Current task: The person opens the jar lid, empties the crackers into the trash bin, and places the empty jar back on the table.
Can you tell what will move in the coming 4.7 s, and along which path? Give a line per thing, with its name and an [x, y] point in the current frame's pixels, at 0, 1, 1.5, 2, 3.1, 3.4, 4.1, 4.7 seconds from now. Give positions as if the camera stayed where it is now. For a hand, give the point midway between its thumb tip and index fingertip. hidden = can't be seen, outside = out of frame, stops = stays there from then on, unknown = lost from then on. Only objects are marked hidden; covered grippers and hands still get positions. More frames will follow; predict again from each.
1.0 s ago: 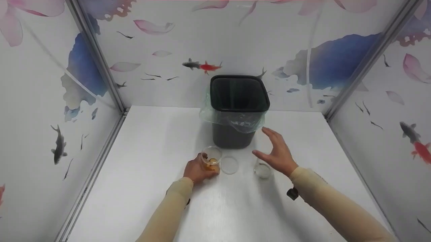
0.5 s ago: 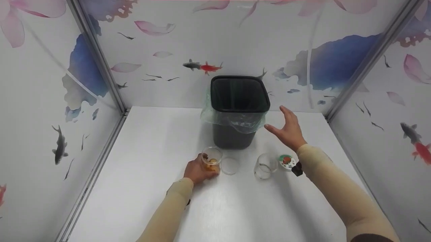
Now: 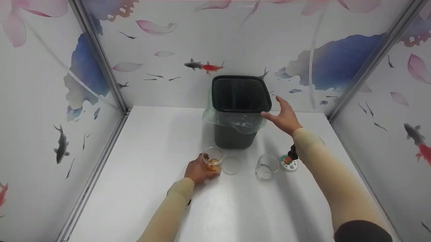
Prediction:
clear plastic jar: [213, 161] [213, 160] [190, 138] [190, 94] [215, 90] [217, 91] [219, 92] [222, 93]
orange crackers: [213, 165] [214, 164] [192, 145] [187, 98] [212, 99] [218, 99] stops
left hand: [216, 165] [216, 165] [197, 143] [192, 99] [210, 85] [213, 89] [215, 87] [219, 87]

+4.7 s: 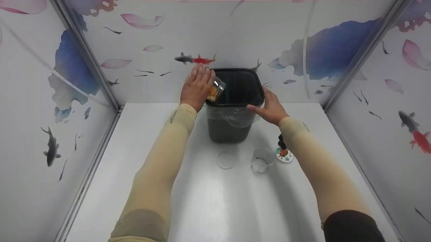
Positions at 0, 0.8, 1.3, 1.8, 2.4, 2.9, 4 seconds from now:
clear plastic jar: [213, 87] [214, 88] [214, 88] [206, 83] [183, 99] [183, 129] [201, 153]
left hand: [210, 81] [211, 83] [212, 80] [200, 80] [186, 102] [188, 133] [205, 156]

